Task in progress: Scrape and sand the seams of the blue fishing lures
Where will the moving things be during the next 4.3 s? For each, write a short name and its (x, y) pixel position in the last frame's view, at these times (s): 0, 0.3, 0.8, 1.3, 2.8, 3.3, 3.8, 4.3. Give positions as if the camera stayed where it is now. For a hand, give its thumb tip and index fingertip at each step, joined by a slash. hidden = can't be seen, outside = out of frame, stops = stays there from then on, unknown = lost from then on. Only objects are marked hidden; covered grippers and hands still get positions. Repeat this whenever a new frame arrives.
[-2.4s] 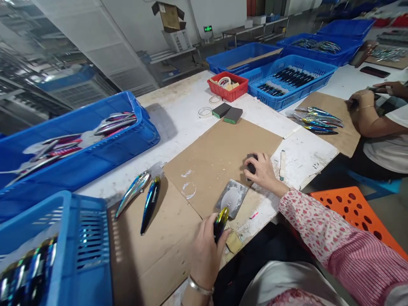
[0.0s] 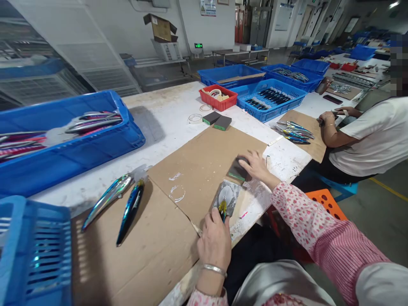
white scraping knife: (268, 162) (269, 169) (257, 187) (253, 187) (244, 180) (243, 180) (248, 174) (238, 177)
right hand: (241, 161)/(241, 157) (267, 167)/(270, 165) (256, 186)/(249, 186) (236, 196)/(233, 193) (231, 193)/(230, 196) (230, 191)/(230, 195) (231, 185)/(229, 186) (226, 191)/(226, 194)

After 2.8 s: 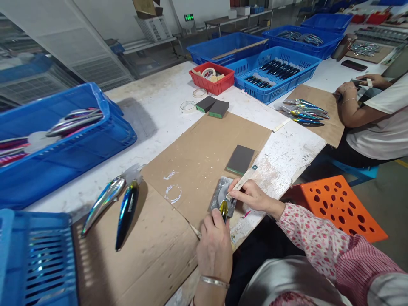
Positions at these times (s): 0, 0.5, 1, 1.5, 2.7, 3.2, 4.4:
blue and gold fishing lure: (223, 213) (222, 213) (218, 216) (218, 216) (218, 215) (215, 216) (223, 211)
dark sanding sponge: (240, 160) (240, 160) (240, 160) (240, 160) (240, 160) (240, 160) (224, 172)
white scraping knife: (242, 181) (241, 181) (247, 173) (235, 178) (249, 167) hidden (271, 157)
right hand: (230, 193)/(230, 195) (229, 191)/(229, 194) (230, 183)/(228, 183) (224, 191)/(225, 193) (233, 177)/(232, 180) (254, 157)/(258, 142) (221, 182)/(222, 177)

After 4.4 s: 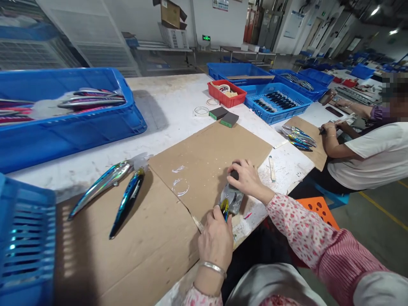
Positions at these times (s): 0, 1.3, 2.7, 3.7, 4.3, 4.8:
blue and gold fishing lure: (224, 212) (224, 215) (223, 214) (217, 217) (211, 217) (212, 217)
dark sanding sponge: (234, 174) (233, 191) (233, 177) (246, 169) (223, 182) (231, 178)
left hand: (225, 216)/(219, 213) (225, 217)/(219, 212) (225, 218)/(218, 212) (221, 218)/(214, 208) (209, 218)/(208, 212) (213, 217)/(208, 215)
right hand: (228, 184)/(228, 180) (229, 189)/(227, 184) (228, 187)/(226, 183) (238, 170)/(237, 166) (218, 189)/(217, 184) (218, 190)/(217, 185)

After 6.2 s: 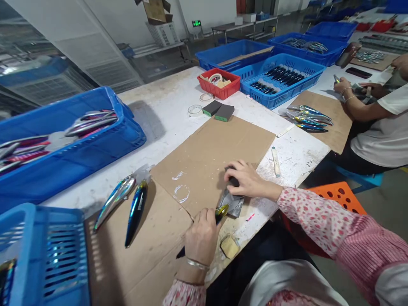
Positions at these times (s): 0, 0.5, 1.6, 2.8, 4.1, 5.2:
blue and gold fishing lure: (217, 218) (217, 216) (223, 209) (211, 210) (216, 220) (219, 219)
dark sanding sponge: (232, 178) (216, 183) (224, 181) (232, 116) stops
dark sanding sponge: (224, 112) (224, 112) (224, 112) (242, 165) (218, 170) (218, 181)
left hand: (217, 217)/(213, 216) (215, 218)/(213, 216) (221, 214)/(219, 209) (218, 212)/(207, 205) (218, 221)/(213, 218) (221, 217)/(215, 216)
right hand: (220, 191)/(218, 185) (216, 192)/(215, 186) (215, 187)/(217, 179) (238, 172)/(238, 168) (209, 184)/(209, 175) (209, 187)/(210, 179)

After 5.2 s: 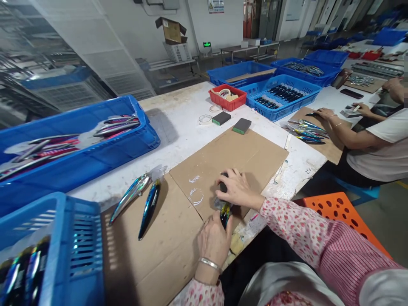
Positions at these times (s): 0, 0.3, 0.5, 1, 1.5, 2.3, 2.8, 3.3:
dark sanding sponge: (224, 184) (231, 171) (232, 179) (230, 186) (230, 189) (233, 174) (231, 187) (231, 185)
right hand: (217, 187)/(218, 180) (224, 174)/(224, 169) (226, 185)/(226, 179) (226, 191)/(225, 185) (226, 191)/(225, 184) (228, 188)/(227, 182) stops

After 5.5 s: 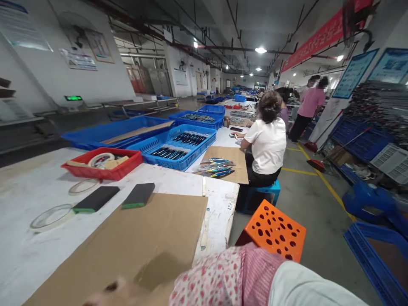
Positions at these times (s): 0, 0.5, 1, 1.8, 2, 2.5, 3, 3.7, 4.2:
dark sanding sponge: hidden hidden outside outside outside (130, 289) outside outside (118, 297)

